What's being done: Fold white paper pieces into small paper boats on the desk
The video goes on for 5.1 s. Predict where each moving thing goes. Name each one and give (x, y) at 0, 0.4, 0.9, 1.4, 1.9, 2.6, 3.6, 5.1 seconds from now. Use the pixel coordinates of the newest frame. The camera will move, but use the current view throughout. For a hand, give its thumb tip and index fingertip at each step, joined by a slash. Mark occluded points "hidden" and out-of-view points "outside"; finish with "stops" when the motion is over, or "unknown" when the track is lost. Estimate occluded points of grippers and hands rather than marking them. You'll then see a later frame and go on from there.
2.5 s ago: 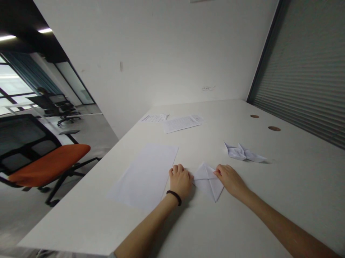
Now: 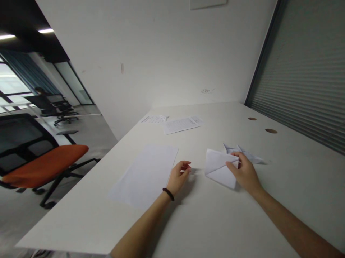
white folded paper boat: (221, 168) (215, 181) (211, 182) (209, 180) (208, 181) (206, 177) stops
left hand: (189, 169)/(190, 164) (201, 189)/(205, 173) (205, 192)/(204, 185) (198, 189)/(200, 186) (198, 187)/(200, 188) (194, 179)/(191, 182) (193, 181)/(191, 187) (211, 208)/(210, 180)
right hand: (227, 161)/(229, 156) (203, 186)/(199, 185) (227, 191)/(214, 177) (224, 181)/(217, 180) (226, 186)/(216, 184) (220, 179)/(221, 179) (219, 179)/(222, 185) (214, 205)/(208, 183)

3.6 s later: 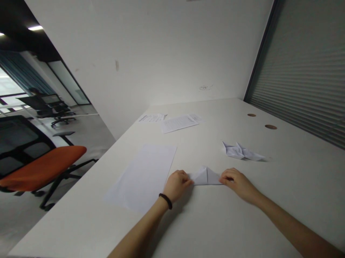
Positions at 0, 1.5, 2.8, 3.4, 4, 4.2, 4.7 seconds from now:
white folded paper boat: (207, 177) (208, 177) (208, 175) (208, 184) stops
left hand: (192, 181)/(190, 187) (211, 209)/(210, 179) (199, 180)/(206, 160) (202, 193)/(209, 174) (205, 200)/(212, 188) (206, 211)/(211, 188) (205, 198)/(207, 186)
right hand: (219, 179)/(222, 184) (214, 205)/(208, 183) (211, 171)/(205, 162) (214, 187)/(203, 172) (214, 200)/(205, 179) (215, 196)/(207, 187) (213, 190)/(208, 188)

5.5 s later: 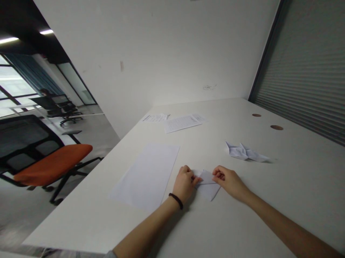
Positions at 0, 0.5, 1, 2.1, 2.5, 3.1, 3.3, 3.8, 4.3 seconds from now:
white folded paper boat: (208, 184) (208, 184) (206, 180) (209, 177) (203, 179) (205, 175) (205, 175) (205, 176) (209, 175)
left hand: (200, 178)/(196, 181) (201, 176)/(194, 179) (199, 176)/(198, 175) (211, 181)/(214, 170) (199, 177)/(202, 176) (201, 178)/(199, 181) (199, 176)/(196, 180) (199, 177)/(195, 176) (201, 181)/(210, 178)
right hand: (213, 177)/(213, 177) (215, 177)/(214, 183) (206, 185)/(208, 182) (214, 176)/(210, 176) (207, 182)/(203, 183) (211, 177)/(211, 179) (211, 176)/(211, 177) (213, 178)/(216, 179) (214, 178)/(209, 166)

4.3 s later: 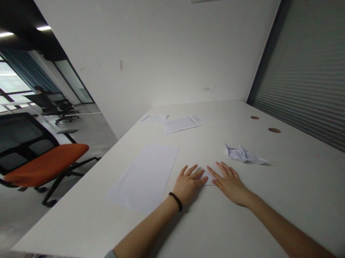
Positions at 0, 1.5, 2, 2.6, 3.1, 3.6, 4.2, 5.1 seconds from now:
white folded paper boat: (208, 177) (205, 179) (203, 176) (207, 184) (205, 187) stops
left hand: (200, 184)/(209, 180) (200, 175)/(203, 166) (205, 178)/(200, 176) (199, 180)/(204, 177) (201, 184)/(205, 182) (203, 188)/(203, 188) (205, 193)/(203, 191) (200, 183)/(196, 184)
right hand: (213, 181)/(208, 168) (205, 177)/(202, 176) (207, 180)/(202, 177) (212, 181)/(206, 177) (214, 181)/(209, 184) (211, 194)/(206, 188) (210, 192)/(207, 192) (207, 180)/(209, 185)

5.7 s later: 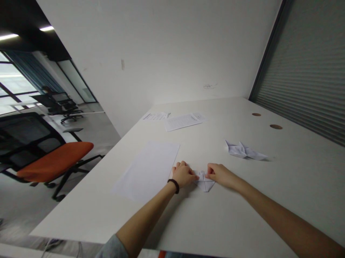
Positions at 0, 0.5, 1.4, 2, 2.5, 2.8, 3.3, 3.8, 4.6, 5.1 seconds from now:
white folded paper boat: (204, 181) (204, 181) (205, 187) (204, 175) (206, 178) (204, 175) (204, 175) (204, 175) (205, 180) (201, 172)
left hand: (198, 177)/(194, 178) (199, 178)/(197, 175) (201, 188)/(203, 175) (203, 174)/(203, 175) (204, 183)/(202, 183) (202, 180)/(200, 181) (201, 174)/(196, 175) (201, 175)/(201, 169) (201, 180)/(204, 174) (204, 177)/(200, 167)
right hand: (207, 176)/(209, 177) (207, 176)/(209, 175) (205, 177)/(205, 178) (207, 179)/(204, 181) (210, 183)/(204, 180) (212, 179)/(207, 179) (207, 172)/(209, 172) (208, 173)/(211, 175) (208, 179)/(207, 180) (207, 175)/(204, 176)

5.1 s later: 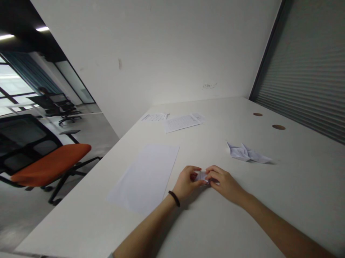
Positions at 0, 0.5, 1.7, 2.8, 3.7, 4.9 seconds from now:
white folded paper boat: (202, 177) (205, 177) (203, 172) (203, 173) (235, 160) (238, 157)
left hand: (205, 183)/(202, 172) (204, 179)/(204, 177) (186, 169)/(185, 171) (192, 170)/(193, 171) (177, 164)/(179, 162) (150, 218)/(150, 192)
right hand: (209, 180)/(206, 182) (204, 179)/(206, 175) (219, 168)/(218, 171) (214, 170)/(211, 169) (247, 165)/(246, 166) (250, 164)/(247, 160)

